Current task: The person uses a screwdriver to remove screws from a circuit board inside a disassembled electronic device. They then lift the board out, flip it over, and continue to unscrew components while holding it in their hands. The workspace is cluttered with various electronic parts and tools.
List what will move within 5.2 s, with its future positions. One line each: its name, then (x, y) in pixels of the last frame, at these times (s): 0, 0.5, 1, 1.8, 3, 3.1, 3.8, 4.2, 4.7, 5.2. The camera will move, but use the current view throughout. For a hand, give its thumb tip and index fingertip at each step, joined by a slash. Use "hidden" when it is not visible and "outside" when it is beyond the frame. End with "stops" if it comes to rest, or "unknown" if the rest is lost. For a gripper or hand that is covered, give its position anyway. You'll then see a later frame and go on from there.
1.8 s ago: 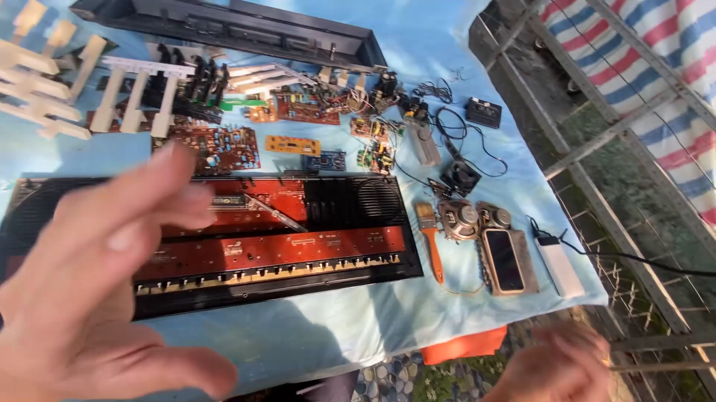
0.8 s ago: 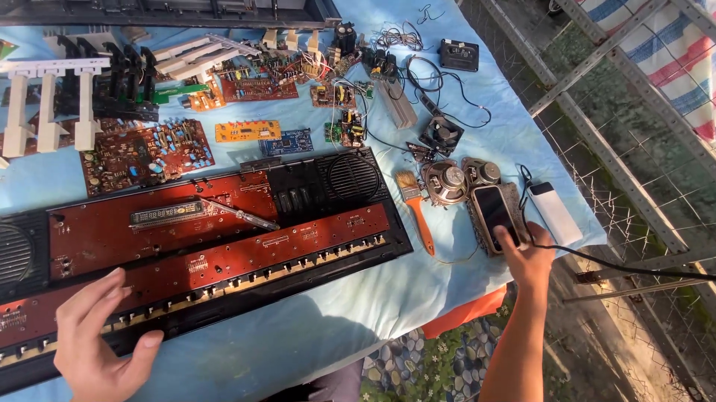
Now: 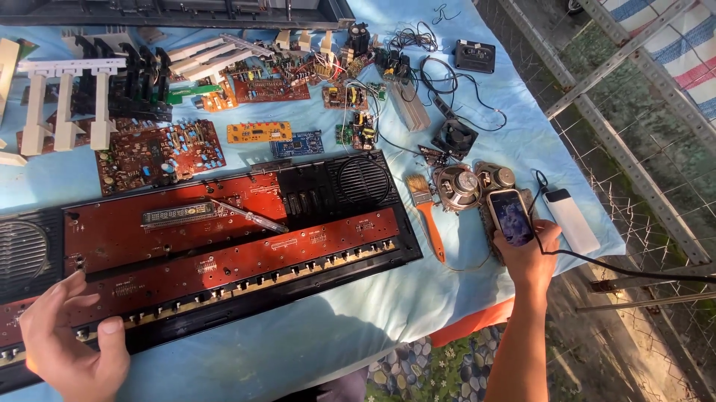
clear-handled tester screwdriver: (251, 217) (251, 217) (251, 217) (232, 208) (244, 181) (241, 182) (244, 182) (235, 184) (230, 185) (229, 190)
narrow display circuit board with green back: (182, 213) (182, 213) (182, 213) (182, 213) (182, 213) (182, 213) (189, 207) (211, 207) stops
left hand: (110, 319)/(59, 288) (110, 320)/(58, 287) (107, 330)/(83, 290) (73, 213)/(62, 186) (125, 227)/(116, 192) (126, 228)/(117, 192) (138, 222)/(139, 196) (183, 217)/(183, 200) (184, 212)/(188, 202) (185, 212)/(187, 204)
right hand: (498, 236)/(538, 230) (493, 241)/(546, 226) (466, 248)/(466, 248) (237, 220)/(253, 209) (252, 181)/(255, 183) (247, 180)/(250, 184) (253, 177)/(253, 177) (243, 181)/(242, 180) (234, 187)/(230, 181) (232, 191)/(232, 184)

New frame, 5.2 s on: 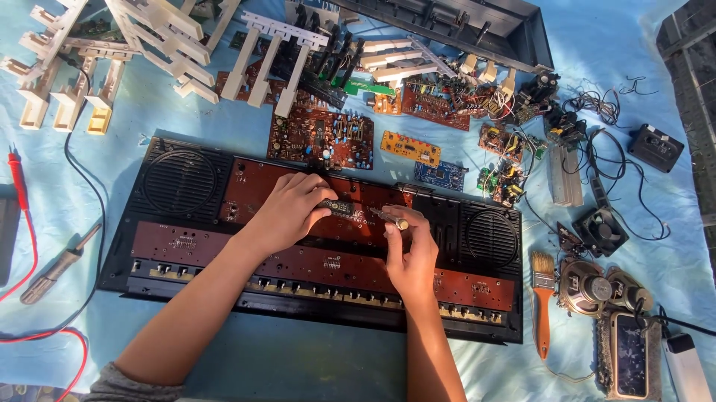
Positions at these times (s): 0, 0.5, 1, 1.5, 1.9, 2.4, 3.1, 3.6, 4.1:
clear-handled tester screwdriver: (389, 218) (396, 217) (383, 216) (384, 209) (457, 202) (445, 223) hidden hidden hidden
narrow display circuit board with green back: (339, 208) (340, 202) (336, 195) (344, 196) (454, 170) (474, 206) (457, 273) (414, 243) (489, 231)
left hand: (329, 209)/(331, 201) (327, 206)/(332, 196) (324, 205)/(332, 187) (332, 208)/(344, 192) (339, 209)/(343, 171) (327, 198)/(332, 166) (322, 193)/(325, 163) stops
right hand: (393, 221)/(394, 214) (394, 219)/(405, 218) (385, 224)/(392, 217) (383, 220)/(389, 209) (450, 228)/(431, 221) (439, 237)/(423, 228) (428, 233)/(408, 253) (454, 236)/(431, 241) (451, 234)/(428, 243)

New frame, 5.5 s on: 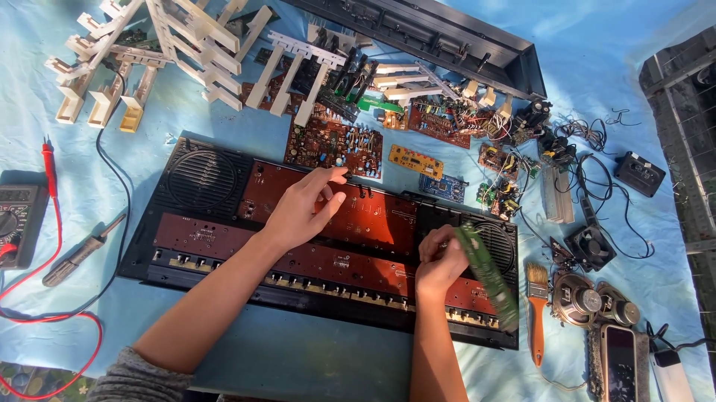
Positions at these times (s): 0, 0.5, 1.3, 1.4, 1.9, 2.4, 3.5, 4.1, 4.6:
clear-handled tester screwdriver: hidden (467, 226) (461, 234) (452, 236) (444, 237) hidden (423, 217) (408, 240) (416, 233)
narrow display circuit board with green back: (487, 276) (468, 194) (505, 225) (494, 251) (498, 239) (408, 195) (350, 186) (362, 231) (371, 222)
left hand: (340, 196)/(347, 173) (340, 195)/(346, 175) (340, 195)/(347, 173) (340, 195)/(347, 173) (340, 195)/(347, 172) (338, 192)/(348, 173) (344, 198)/(336, 204) (357, 244)/(354, 225) (355, 225)/(357, 212)
right hand: (459, 232)/(432, 246) (464, 232)/(446, 228) (475, 234)/(461, 222) (458, 235)/(445, 224) (456, 234)/(448, 222) (415, 233)/(411, 222) (417, 223)/(418, 214) (400, 225)/(401, 220) (406, 223)/(410, 218)

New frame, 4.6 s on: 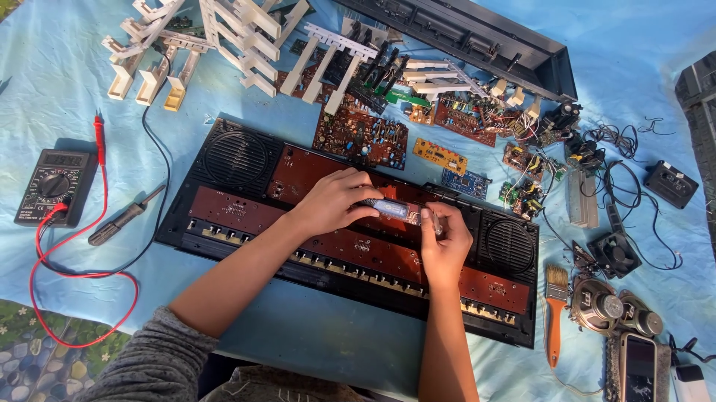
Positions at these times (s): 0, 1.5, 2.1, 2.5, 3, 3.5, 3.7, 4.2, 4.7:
clear-handled tester screwdriver: (435, 222) (404, 211) (404, 213) (402, 214) (396, 215) (392, 214) (391, 211) (392, 208) (386, 214)
narrow display circuit board with green back: (392, 209) (376, 165) (374, 167) (378, 173) (381, 181) (387, 185) (388, 182) (392, 170) (388, 172)
left hand: (376, 211)/(379, 198) (371, 192)/(364, 164) (371, 191)/(365, 164) (372, 195)/(370, 167) (373, 195)/(380, 170) (369, 186)/(366, 205) (368, 182)/(369, 203) (374, 180)/(375, 204) (373, 186)/(373, 210)
right hand: (426, 212)/(431, 207) (404, 217)/(405, 216) (403, 217)/(405, 215) (398, 217)/(406, 212) (395, 222)/(399, 222) (397, 222)/(392, 230) (396, 222)/(390, 231) (396, 225)/(383, 225) (382, 234)/(391, 209)

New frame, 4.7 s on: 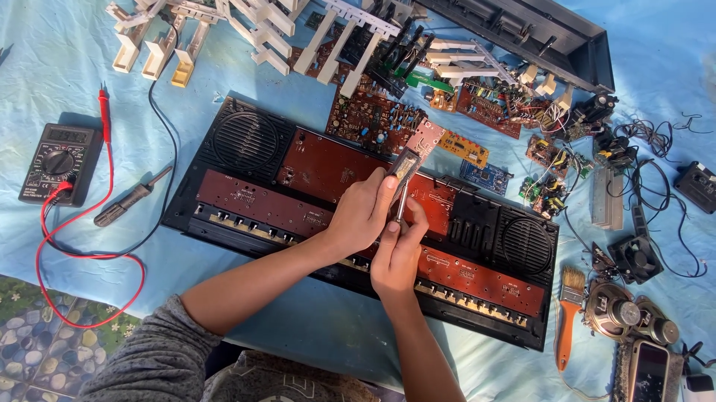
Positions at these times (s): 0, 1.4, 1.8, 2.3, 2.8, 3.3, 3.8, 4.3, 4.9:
clear-handled tester screwdriver: (402, 207) (404, 216) (403, 231) (401, 238) (414, 221) (410, 218) (408, 208) (412, 200) (393, 205)
narrow display circuit board with green back: (407, 163) (402, 181) (392, 204) (391, 214) (386, 178) (371, 178) (380, 180) (398, 184) (385, 168)
left hand: (391, 178)/(389, 202) (387, 169)/(367, 197) (379, 188)/(357, 215) (377, 199)/(358, 226) (372, 165)/(360, 200) (361, 156)/(356, 202) (368, 166)/(364, 208) (387, 196)/(380, 215) (387, 188)/(387, 205)
right hand: (397, 228)/(408, 202) (405, 220)/(396, 212) (402, 232)/(396, 237) (404, 242)/(402, 250) (418, 225)/(410, 231) (413, 225)/(406, 228) (411, 218)/(407, 203) (419, 214)/(400, 227) (402, 218)/(382, 235)

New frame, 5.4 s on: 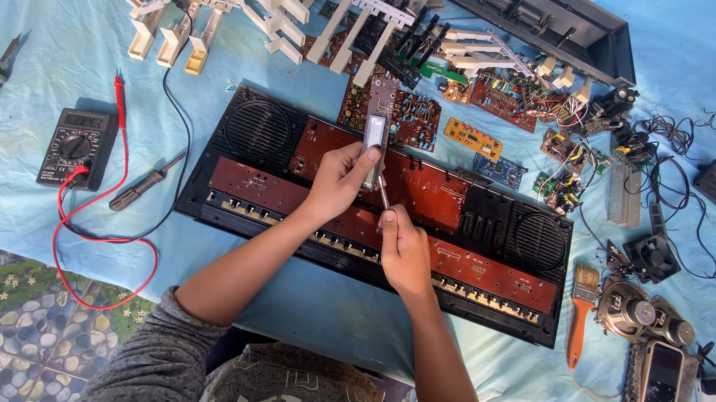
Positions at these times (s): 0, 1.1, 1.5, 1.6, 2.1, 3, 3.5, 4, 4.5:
clear-handled tester screwdriver: (385, 198) (450, 205) (452, 219) (452, 217) (469, 220) (460, 214) (454, 211) (470, 196) (481, 204)
narrow display circuit board with green back: (376, 131) (428, 204) (446, 207) (447, 202) (446, 208) (452, 203) (450, 200) (431, 193) (428, 211)
left hand: (379, 149)/(378, 177) (411, 224)/(401, 199) (408, 211)/(403, 207) (407, 209)/(403, 206) (414, 227)/(406, 203) (412, 224)/(420, 204) (410, 221)/(414, 207) (403, 204)/(412, 221) (414, 230)/(421, 197)
right hand: (394, 214)/(380, 230) (433, 212)/(429, 202) (457, 214)/(451, 192) (458, 217)/(454, 191) (459, 217)/(461, 202) (453, 216)/(443, 205) (448, 213)/(437, 204) (452, 210)/(448, 196) (452, 214)/(447, 209)

